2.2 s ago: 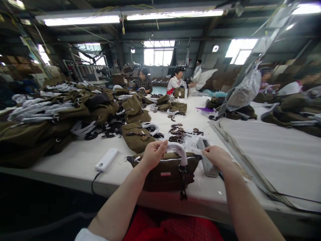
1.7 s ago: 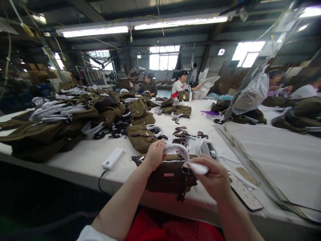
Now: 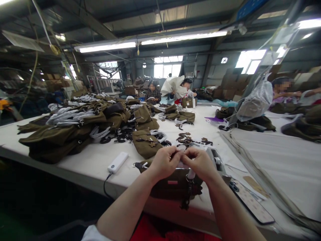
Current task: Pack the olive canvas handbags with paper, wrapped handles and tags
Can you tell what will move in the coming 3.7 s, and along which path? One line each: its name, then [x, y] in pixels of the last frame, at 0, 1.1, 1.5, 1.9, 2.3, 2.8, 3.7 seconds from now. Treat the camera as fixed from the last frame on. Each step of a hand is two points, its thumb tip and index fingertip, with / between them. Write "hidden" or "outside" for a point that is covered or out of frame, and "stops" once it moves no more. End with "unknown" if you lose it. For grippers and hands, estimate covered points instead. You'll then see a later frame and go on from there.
olive canvas handbag with white-wrapped handles: [171, 182] [171, 188] [171, 185] [169, 174] [164, 178] [163, 179] [161, 177]
white serrated plastic handle tie: [181, 154] [183, 166] [182, 154] [176, 144] [172, 155] [169, 134] [169, 134]
left hand: [181, 151]/[176, 160] [185, 162]/[177, 174] [181, 155]/[185, 151] [175, 146]/[177, 142] [171, 149]/[172, 143] [155, 165]/[150, 160] [147, 162]/[147, 158]
right hand: [179, 155]/[183, 161] [183, 153]/[186, 162] [184, 144]/[185, 150] [221, 155]/[217, 156] [216, 183]/[216, 187] [203, 189]/[203, 188] [204, 180]/[204, 181]

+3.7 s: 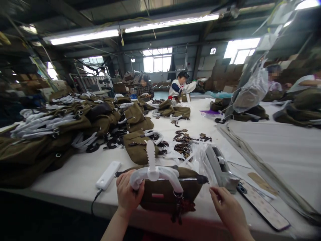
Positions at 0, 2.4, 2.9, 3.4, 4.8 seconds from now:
right hand: [211, 191]/[211, 191] [151, 133]/[151, 130] [159, 129]/[159, 128] unknown

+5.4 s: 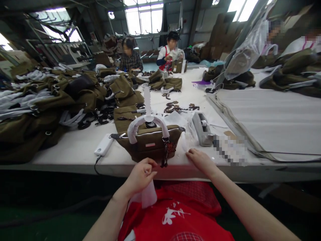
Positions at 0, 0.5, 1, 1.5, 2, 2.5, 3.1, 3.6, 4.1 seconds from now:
white tissue paper sheet: [146, 194] [151, 200] [150, 193] [156, 183] [157, 180] [152, 181] [153, 182] [156, 181] [156, 180]
thin white tag string: hidden hidden [197, 144] [177, 150] [167, 156] [171, 147] [165, 148] [167, 147] hidden
left hand: [156, 172]/[146, 178] [170, 173]/[169, 173] [156, 159]/[157, 161] [160, 151]/[161, 148] [166, 149]/[165, 145] [164, 149]/[166, 147] [165, 150]/[166, 149] [165, 147]/[165, 148] [160, 146]/[161, 148]
right hand: [192, 158]/[187, 157] [184, 160]/[180, 160] [203, 142]/[203, 143] [178, 150]/[179, 152] [169, 155]/[169, 158] [174, 147]/[172, 149] [168, 147]/[165, 150] [168, 148]/[166, 150] [171, 148]/[170, 143]

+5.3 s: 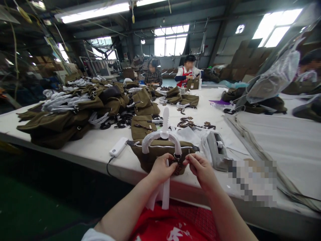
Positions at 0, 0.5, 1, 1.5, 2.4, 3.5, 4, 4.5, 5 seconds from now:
white tissue paper sheet: [161, 194] [160, 193] [159, 193] [162, 191] [163, 193] [164, 191] [165, 188] stops
left hand: [177, 164]/[176, 162] [176, 164]/[177, 161] [176, 163]/[178, 161] [174, 156]/[176, 157] [175, 161]/[177, 159] [174, 156]/[175, 157] [173, 154]/[175, 152] [173, 155]/[173, 154] [174, 154]/[176, 151]
right hand: [189, 156]/[186, 159] [186, 164]/[182, 164] [184, 165]/[179, 164] [179, 160]/[177, 161] [181, 158]/[178, 161] [184, 157]/[181, 156] [184, 155]/[180, 154] [183, 157]/[180, 156] [183, 157]/[180, 158]

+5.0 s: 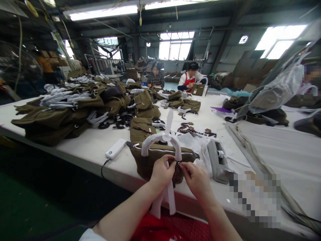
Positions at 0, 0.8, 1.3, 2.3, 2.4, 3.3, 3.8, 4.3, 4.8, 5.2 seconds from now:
white tissue paper sheet: [165, 199] [161, 193] [160, 198] [160, 198] [159, 198] [166, 199] [165, 202] [163, 201] [165, 203] [164, 203]
left hand: [174, 163]/[175, 160] [165, 155]/[166, 158] [171, 161]/[168, 160] [169, 161]/[170, 158] [170, 163]/[172, 163] [179, 165]/[179, 165] [177, 165]/[178, 164] [175, 166]/[178, 166] [174, 163]/[174, 165] [174, 164]/[174, 166]
right hand: [182, 167]/[180, 167] [181, 167]/[179, 168] [178, 160]/[176, 166] [181, 161]/[177, 163] [181, 162]/[178, 164] [182, 164]/[178, 163] [180, 165]/[177, 166] [180, 166]/[178, 167] [177, 172]/[173, 169] [176, 172]/[172, 170]

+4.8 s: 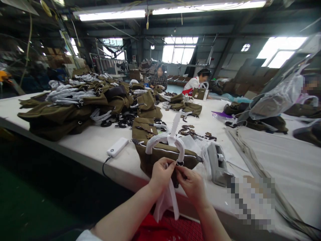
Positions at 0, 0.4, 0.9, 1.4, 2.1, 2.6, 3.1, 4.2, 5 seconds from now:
olive canvas handbag with white-wrapped handles: [165, 158] [165, 158] [166, 158] [166, 158] [169, 161] [169, 164] [168, 164] stops
white serrated plastic handle tie: [175, 128] [175, 128] [175, 128] [175, 128] [179, 131] [181, 139] [184, 147] [183, 144] [183, 142]
white tissue paper sheet: [167, 200] [165, 200] [164, 195] [166, 194] [163, 177] [163, 181] [170, 192] [170, 190] [170, 188]
left hand: [176, 162]/[176, 164] [176, 163]/[176, 165] [174, 164]/[176, 166] [178, 166]/[180, 164] [185, 162]/[184, 161] [185, 166]/[185, 167] [187, 168]/[187, 172] [185, 166]/[186, 168] [185, 165]/[186, 167]
right hand: [178, 171]/[175, 168] [177, 171]/[174, 169] [182, 164]/[179, 165] [183, 162]/[181, 164] [203, 165]/[199, 168] [196, 166]/[194, 169] [195, 166]/[191, 170] [193, 164]/[189, 167] [192, 163]/[190, 164]

